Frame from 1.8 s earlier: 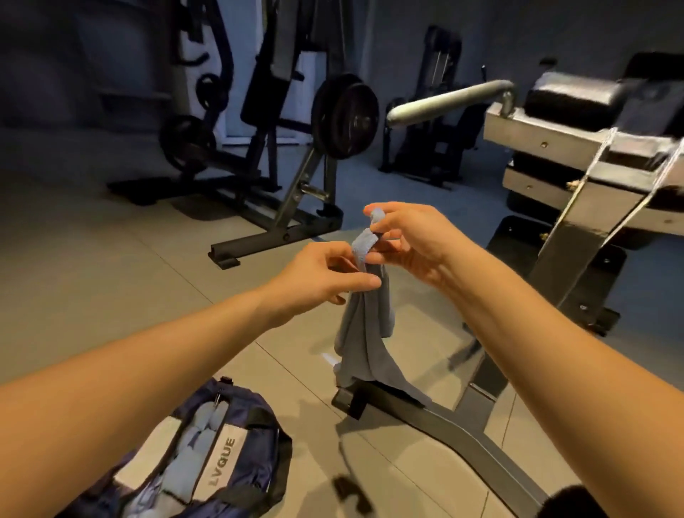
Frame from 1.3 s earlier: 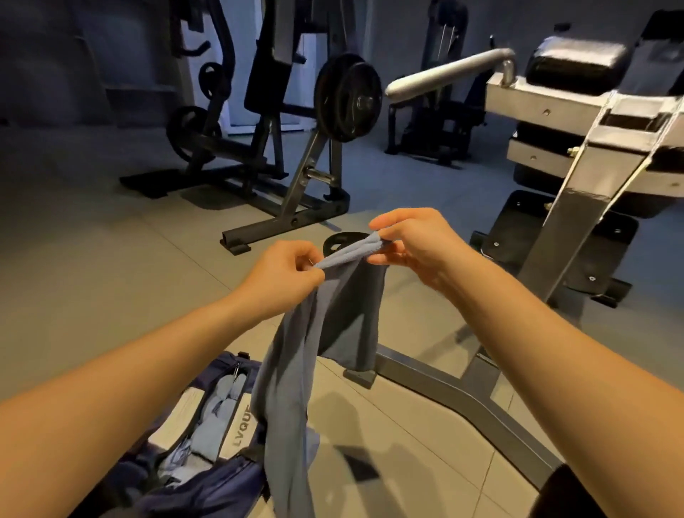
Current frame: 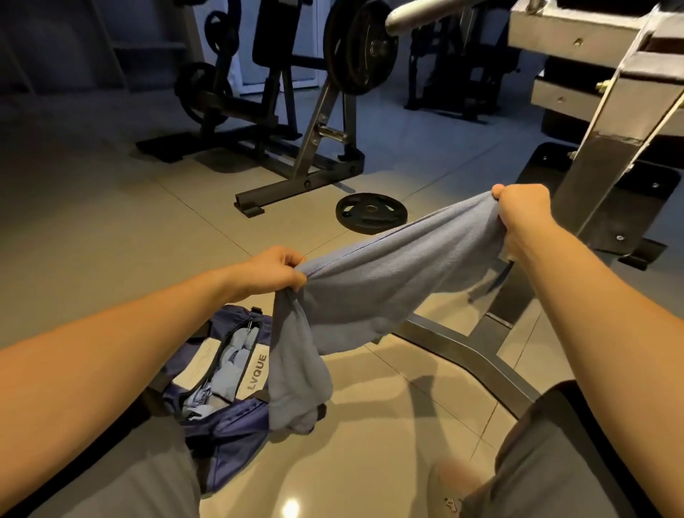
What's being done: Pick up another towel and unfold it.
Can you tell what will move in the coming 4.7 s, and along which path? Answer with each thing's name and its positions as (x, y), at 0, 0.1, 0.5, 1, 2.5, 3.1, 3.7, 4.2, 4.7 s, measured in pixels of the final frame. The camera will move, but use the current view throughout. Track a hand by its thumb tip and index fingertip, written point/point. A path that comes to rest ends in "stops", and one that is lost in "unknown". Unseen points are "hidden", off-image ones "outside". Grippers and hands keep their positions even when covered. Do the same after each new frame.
light blue towel: (374, 283) (375, 276) (355, 318) (376, 287) (344, 337) (352, 315) (334, 331) (349, 328) (352, 321)
left hand: (298, 286)/(298, 289) (299, 271)/(297, 276) (346, 239)/(346, 258) (335, 252)/(343, 247) (339, 240)/(334, 253) (334, 235)/(333, 235) (343, 245)/(345, 233) (346, 248)/(348, 238) (343, 268)/(347, 267)

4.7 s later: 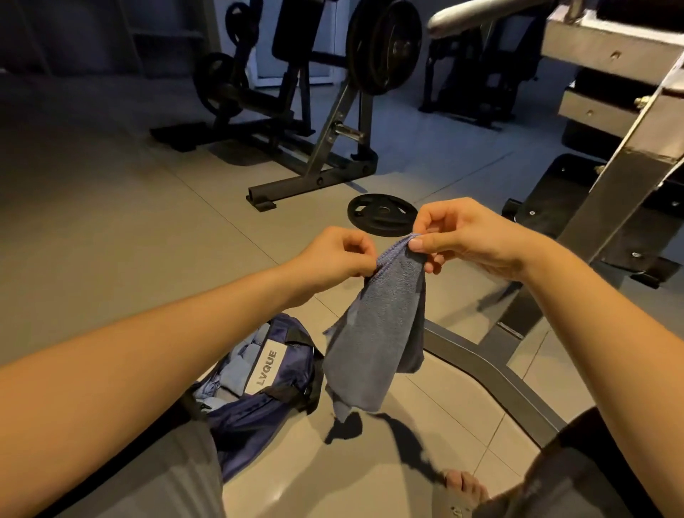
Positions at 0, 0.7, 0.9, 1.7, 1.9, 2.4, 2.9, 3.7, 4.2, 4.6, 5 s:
light blue towel: (379, 326) (407, 298) (411, 285) (457, 272) (451, 264) (467, 267) (476, 277) (401, 261) (378, 268) (384, 269) (374, 295)
left hand: (371, 271)/(375, 271) (360, 280)/(365, 279) (343, 284)/(350, 285) (383, 302)/(386, 293) (393, 290)/(384, 273) (407, 280)/(401, 266) (413, 280)/(409, 280) (313, 217)/(320, 219) (291, 206)/(294, 206) (289, 216)/(287, 220) (284, 231)/(286, 232)
right hand: (410, 245)/(413, 246) (460, 195)/(465, 200) (469, 180)/(477, 184) (508, 154)/(518, 161) (498, 147)/(505, 156) (526, 132)/(526, 145) (557, 147)/(569, 160) (504, 197)/(509, 205) (479, 202)/(482, 211) (474, 212)/(480, 219) (471, 232)/(470, 234)

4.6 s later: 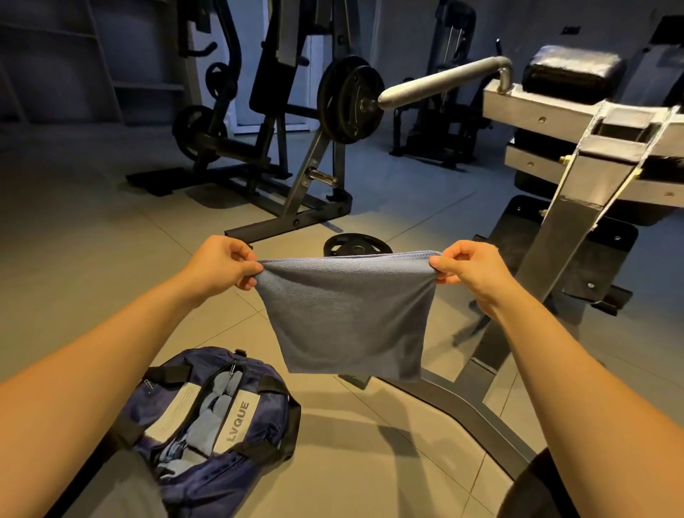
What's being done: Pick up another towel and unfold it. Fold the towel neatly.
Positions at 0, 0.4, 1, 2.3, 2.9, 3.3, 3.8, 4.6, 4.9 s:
light blue towel: (351, 315) (342, 342) (351, 438) (362, 504) outside outside stops
left hand: (257, 267)/(256, 270) (252, 282)/(254, 283) (232, 364)/(239, 364) (296, 430)/(303, 435) outside outside outside outside/(316, 489) (303, 507)/(304, 485)
right hand: (431, 259)/(437, 265) (430, 277)/(429, 279) (482, 382)/(484, 385) (431, 451)/(428, 451) outside outside outside outside/(398, 500) (417, 513)/(420, 492)

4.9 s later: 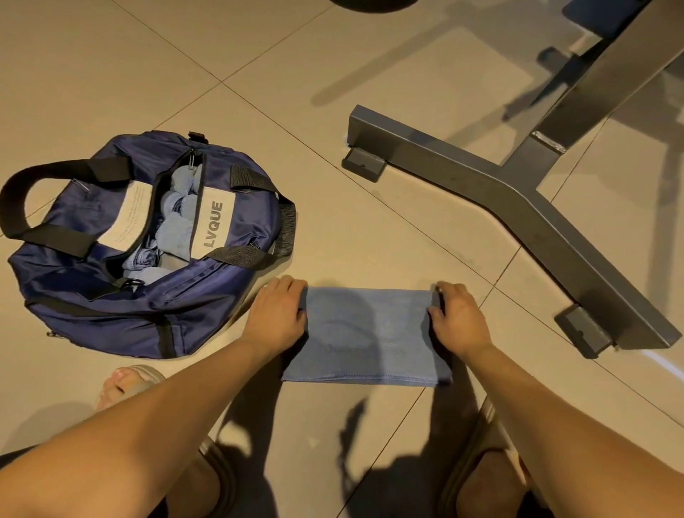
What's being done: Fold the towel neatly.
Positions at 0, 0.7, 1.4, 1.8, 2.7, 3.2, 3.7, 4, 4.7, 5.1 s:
light blue towel: (367, 334) (372, 339) (405, 191) (376, 282) (375, 294) (375, 293) (376, 289) (376, 285) stops
left hand: (307, 307)/(306, 286) (415, 299)/(416, 277) (368, 157)/(369, 144) (323, 337)/(333, 332) (333, 345)/(323, 349) (344, 357)/(344, 351) (342, 335)/(346, 336) (343, 323)/(336, 326) (348, 320)/(350, 321) (359, 335)/(355, 320)
right hand: (432, 307)/(438, 287) (412, 311)/(423, 298) (475, 188)/(475, 181) (408, 344)/(398, 340) (405, 348)/(417, 360) (408, 366)/(407, 364) (406, 351)/(406, 353) (408, 335)/(413, 344) (393, 335)/(395, 329) (397, 319)/(392, 313)

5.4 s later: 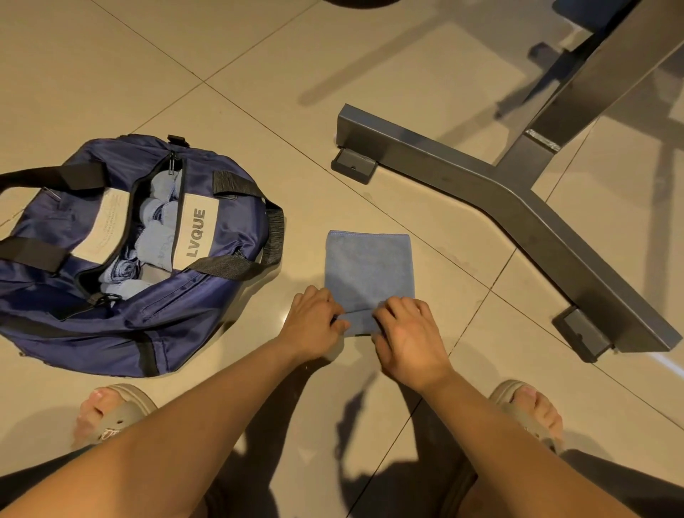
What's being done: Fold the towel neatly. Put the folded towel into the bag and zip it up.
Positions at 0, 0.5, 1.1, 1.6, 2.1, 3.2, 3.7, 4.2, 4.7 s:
light blue towel: (369, 281) (364, 285) (362, 284) (362, 287) (357, 291) (354, 278) (359, 290) (227, 235) (110, 227)
left hand: (345, 317)/(337, 325) (348, 330)/(348, 320) (341, 320)/(345, 317) (344, 315)/(342, 316) (338, 313)/(339, 313) (344, 277)/(332, 270) (348, 304)/(337, 301) (168, 134)/(185, 141) (62, 179)/(66, 192)
right hand: (378, 334)/(380, 324) (381, 321)/(380, 312) (386, 319)/(378, 308) (380, 308)/(372, 298) (379, 315)/(373, 300) (380, 269)/(375, 256) (365, 271)/(364, 277) (190, 203)/(196, 201) (115, 234)/(131, 240)

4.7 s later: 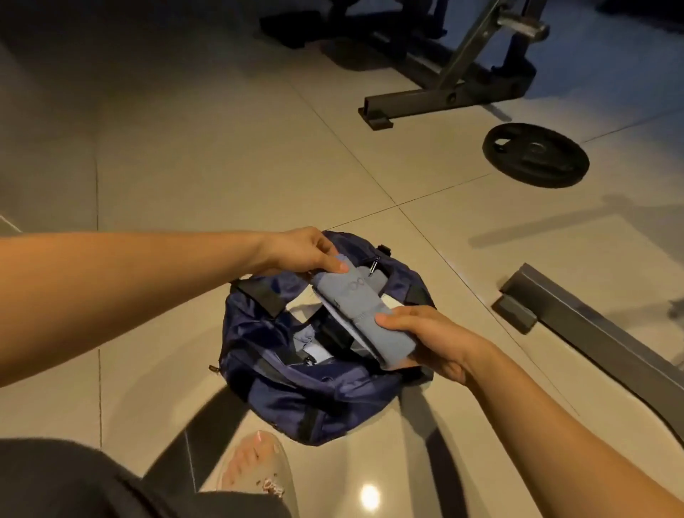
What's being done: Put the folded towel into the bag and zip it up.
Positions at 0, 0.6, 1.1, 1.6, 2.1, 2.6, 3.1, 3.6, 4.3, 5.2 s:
light blue towel: (361, 313) (344, 337) (323, 322) (302, 313) (337, 328) (345, 343) (341, 347) (336, 347) (344, 348) (337, 343)
navy blue duffel bag: (321, 342) (321, 342) (321, 342) (330, 332) stops
left hand: (344, 268)/(334, 273) (322, 328)/(327, 314) (310, 323)/(311, 314) (290, 313)/(293, 307) (323, 328)/(325, 324) (326, 353)/(324, 346) (334, 348)/(345, 328) (336, 350)/(344, 330) (344, 349)/(347, 327) (337, 346)/(336, 323)
right hand: (372, 323)/(377, 330) (352, 348)/(367, 342) (343, 324)/(344, 328) (363, 338)/(354, 329) (391, 354)/(379, 358) (398, 355)/(380, 367) (380, 352)/(374, 363) (348, 346)/(350, 346) (378, 345)/(362, 343) (375, 346)/(375, 348)

